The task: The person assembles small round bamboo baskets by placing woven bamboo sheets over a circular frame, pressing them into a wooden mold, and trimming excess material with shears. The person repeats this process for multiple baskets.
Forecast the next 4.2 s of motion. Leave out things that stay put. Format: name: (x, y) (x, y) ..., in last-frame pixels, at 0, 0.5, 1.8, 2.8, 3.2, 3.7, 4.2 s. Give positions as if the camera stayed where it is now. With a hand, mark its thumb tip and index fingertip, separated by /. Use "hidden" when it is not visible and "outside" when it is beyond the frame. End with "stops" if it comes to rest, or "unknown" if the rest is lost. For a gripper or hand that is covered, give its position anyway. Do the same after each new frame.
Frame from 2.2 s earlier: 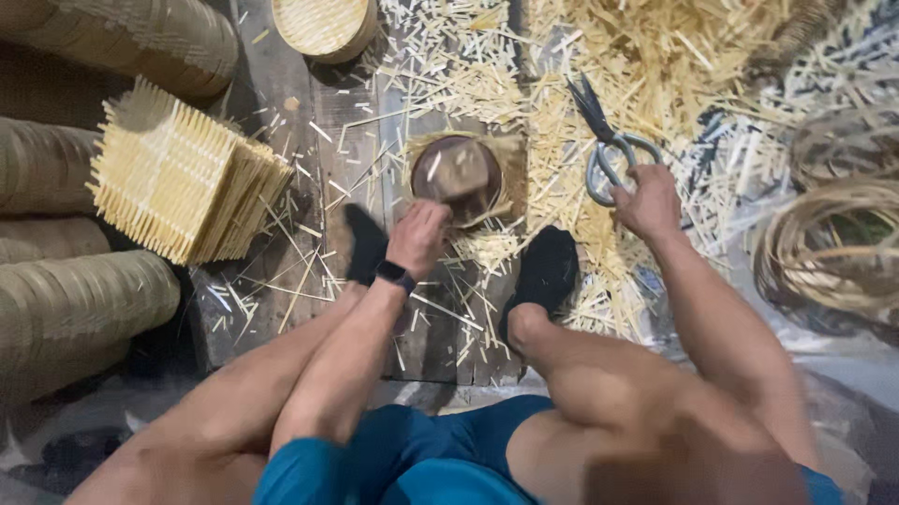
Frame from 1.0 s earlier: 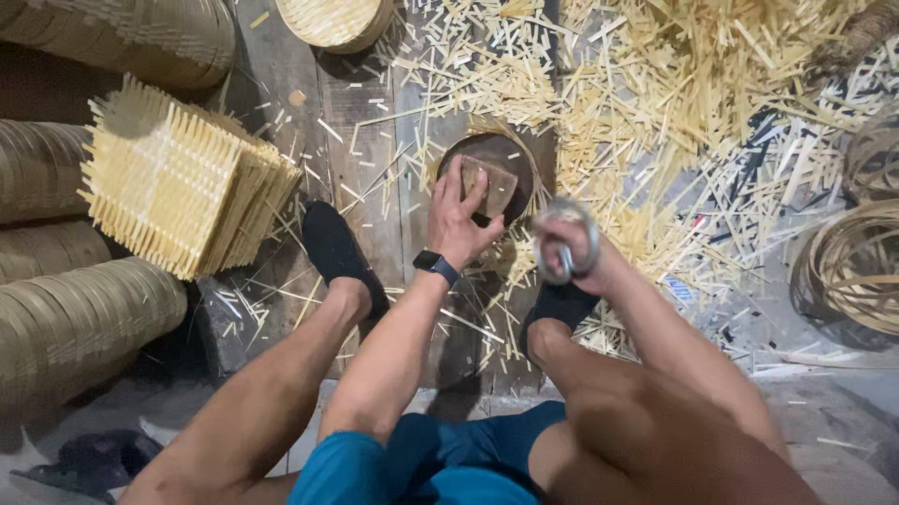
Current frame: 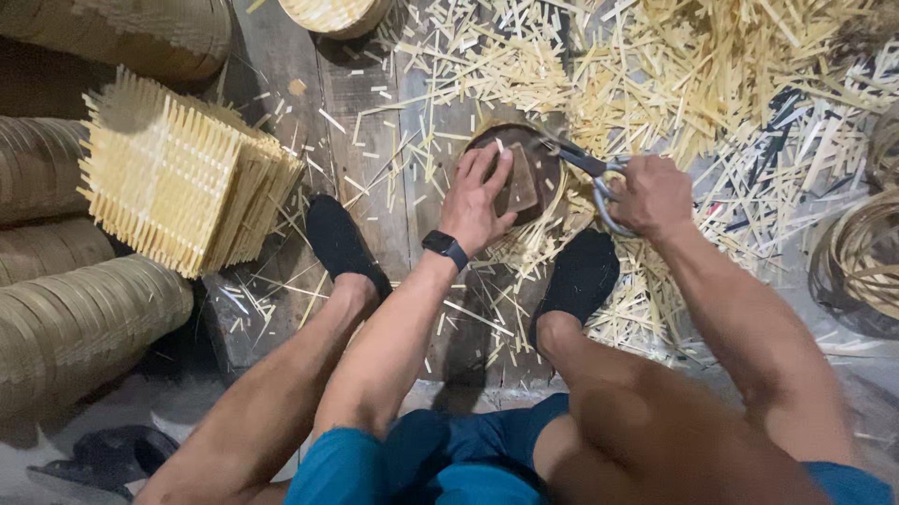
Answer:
large metal shears: (593, 168) (602, 162) (593, 162) (578, 155) (566, 158) (673, 140) (665, 117)
round dark wooden mold with block handle: (513, 175) (506, 172) (501, 174) (507, 173) (507, 181) (507, 183) (523, 193)
small round bamboo basket: (513, 171) (507, 172) (501, 174) (507, 171) (507, 178) (507, 181) (525, 188)
left hand: (510, 215)/(509, 150) (514, 216)/(488, 142) (510, 215)/(493, 148) (505, 208)/(504, 141) (495, 205)/(526, 156) (482, 140)/(476, 132) (516, 148)/(510, 136)
right hand: (610, 188)/(633, 186) (612, 180)/(636, 174) (612, 173)/(635, 164) (597, 176)/(628, 161) (597, 177)/(626, 164) (656, 183)/(707, 152) (563, 160)/(570, 165)

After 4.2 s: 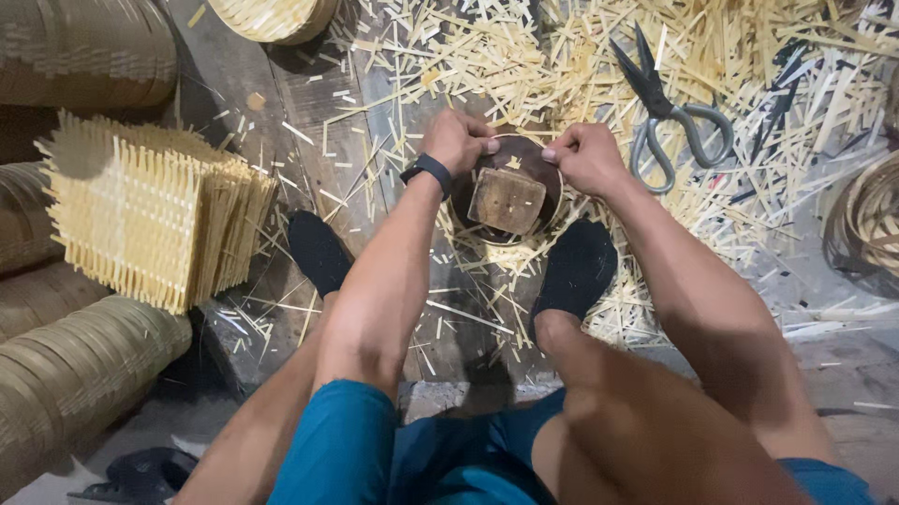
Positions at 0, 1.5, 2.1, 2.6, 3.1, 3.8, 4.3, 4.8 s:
round dark wooden mold with block handle: (507, 191) (500, 179) (596, 146) (646, 148) (646, 140) (647, 133) (494, 164) (493, 152)
small round bamboo basket: (507, 187) (493, 177) (463, 181) (450, 147) outside outside stops
left hand: (494, 144)/(487, 131) (458, 208)/(460, 206) (405, 159)/(426, 172) (473, 206)/(483, 178) (292, 30)/(297, 7) (345, 60)/(319, 29) (435, 166)/(428, 149) (195, 219)/(175, 214)
right hand: (546, 152)/(554, 155) (551, 195)/(559, 175) (585, 170)/(621, 130) (619, 167)/(675, 126) (620, 158)/(673, 122) (619, 146)/(667, 115) (529, 162)/(526, 159) (557, 176)/(553, 184)

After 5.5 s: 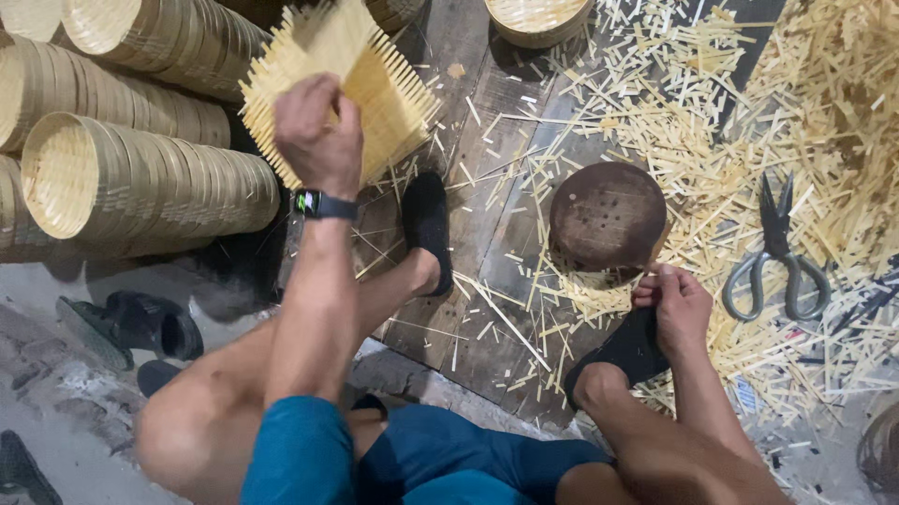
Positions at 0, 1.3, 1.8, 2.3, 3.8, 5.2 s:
woven bamboo sheet: (320, 81) (609, 206) (611, 223) stops
thin bamboo ring: hidden hidden outside (856, 343) (670, 297) (616, 246)
thin bamboo ring: hidden hidden outside (791, 324) (826, 312) (826, 312)
left hand: (338, 90)/(339, 80) (539, 198)/(537, 178) (513, 161)/(500, 134) (770, 257)/(764, 234) (640, 208)/(649, 237) (568, 212)/(562, 204)
right hand: (667, 265)/(652, 267) (662, 242)/(680, 237) outside (874, 338)/(849, 334) (738, 262)/(737, 248) (680, 249)/(692, 249)

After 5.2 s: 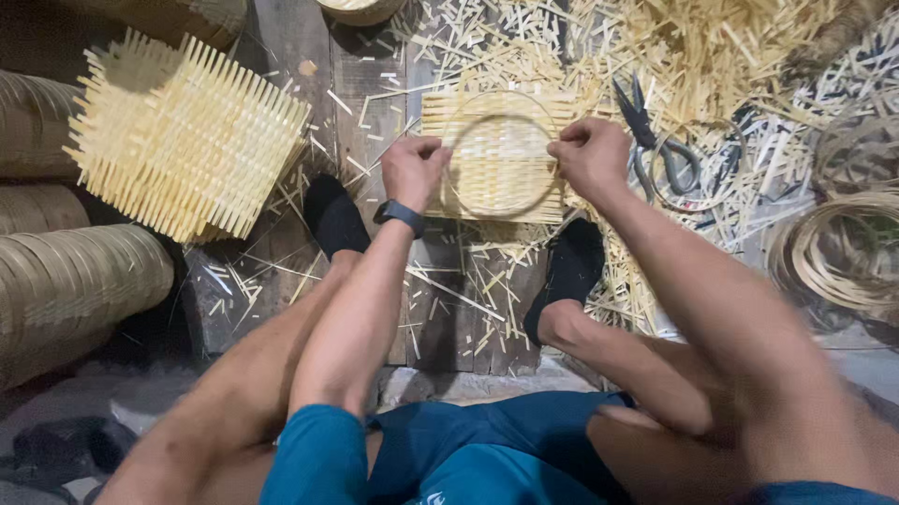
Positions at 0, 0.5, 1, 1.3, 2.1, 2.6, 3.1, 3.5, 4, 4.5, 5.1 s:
round dark wooden mold with block handle: hidden hidden hidden hidden hidden hidden hidden hidden hidden (521, 150) (498, 162)
woven bamboo sheet: (497, 157) (497, 157) (497, 157) (497, 157) (504, 147) (506, 148) (492, 171) (494, 166) (494, 163) (494, 163) (468, 174)
thin bamboo ring: (688, 160) (688, 160) (688, 160) (688, 160) (688, 160) (688, 160) (688, 160) (688, 160) (688, 160) (688, 177) (764, 163)
left hand: (447, 152)/(439, 147) (443, 153)/(432, 145) (441, 160)/(430, 149) (439, 163)/(431, 156) (488, 101)/(485, 92) (489, 93)/(487, 91) (489, 98)/(486, 101) (476, 96)/(453, 80) (448, 121)/(427, 103) (500, 190)/(512, 175) (436, 176)/(416, 156)
right hand: (553, 144)/(563, 140) (545, 147)/(553, 143) (542, 152)/(550, 148) (538, 152)/(545, 150) (486, 196)/(486, 217) (495, 189)/(505, 204) (509, 92)/(509, 102) (482, 72)/(488, 92) (521, 58)/(528, 55) (671, 224)/(685, 205) (529, 215)/(532, 145)

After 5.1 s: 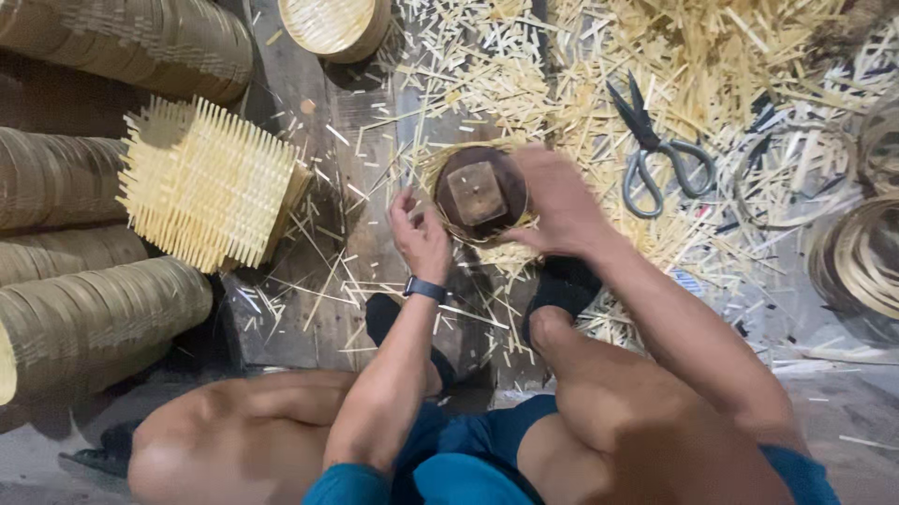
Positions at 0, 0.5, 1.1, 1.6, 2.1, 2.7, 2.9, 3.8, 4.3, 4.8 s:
large metal shears: (652, 146) (652, 146) (653, 153) (596, 177) (581, 162) (583, 160) (594, 160) (578, 165) (562, 164) (559, 158)
round dark wooden mold with block handle: (479, 191) (486, 154) (509, 167) (509, 165) (514, 172) (513, 174) (503, 167) (487, 176) (497, 177) (496, 173)
woven bamboo sheet: (479, 194) (503, 160) (513, 179) (512, 173) (515, 178) (511, 183) (502, 179) (491, 190) (500, 190) (498, 187)
left hand: (424, 206)/(405, 189) (385, 197)/(370, 185) (513, 199)/(500, 146) (520, 197)/(491, 142) (512, 207)/(509, 145) (495, 198)/(522, 153) (510, 215)/(475, 136) (503, 200)/(458, 144) (491, 208)/(496, 153) (508, 211)/(505, 155)
right hand: (515, 240)/(512, 172) (467, 205)/(462, 144) (653, 197)/(685, 168) (594, 198)/(626, 173) (595, 182)/(627, 160) (594, 180)/(626, 161) (599, 179)/(629, 173) (585, 181)/(624, 166) (580, 179)/(611, 168) (580, 180)/(605, 164)

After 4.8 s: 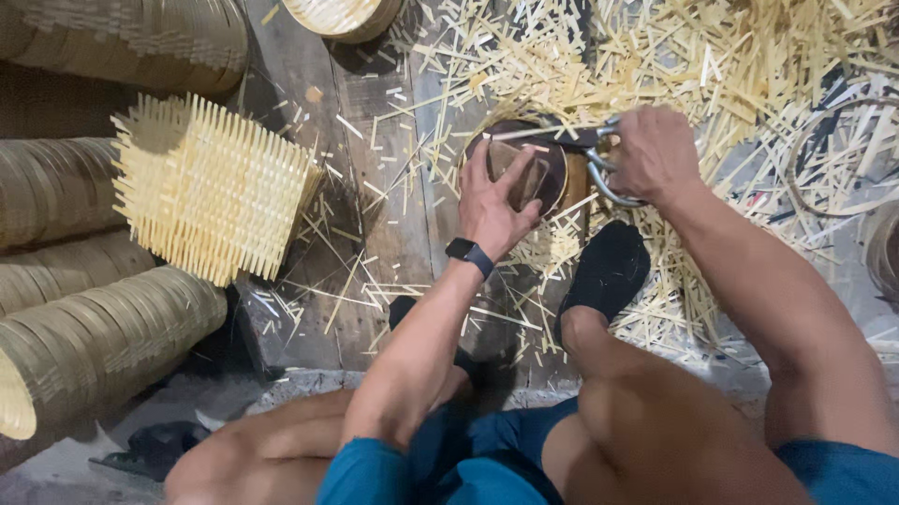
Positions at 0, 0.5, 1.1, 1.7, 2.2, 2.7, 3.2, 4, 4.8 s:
large metal shears: (590, 140) (605, 144) (694, 97) stops
round dark wooden mold with block handle: (520, 168) (522, 171) (521, 173) (539, 186) (544, 188) (543, 169) (539, 177) (560, 185) (686, 141)
woven bamboo sheet: (518, 166) (522, 170) (521, 173) (539, 183) (543, 187) (541, 173) (529, 171) (543, 170) (505, 125)
left hand: (534, 209)/(530, 150) (519, 219)/(526, 143) (519, 174)/(498, 119) (537, 137)/(534, 125) (495, 187)/(493, 183) (492, 194)/(504, 199) (490, 199)/(489, 183) (515, 155)/(518, 147) (489, 192)/(510, 168)
right hand: (613, 164)/(642, 145) (628, 158)/(652, 148) (673, 140)/(714, 116) (577, 163)/(589, 164) (592, 191)/(592, 190) (581, 202)/(581, 213) (588, 191)/(609, 166) (549, 199)/(584, 169) (656, 161)/(721, 113)

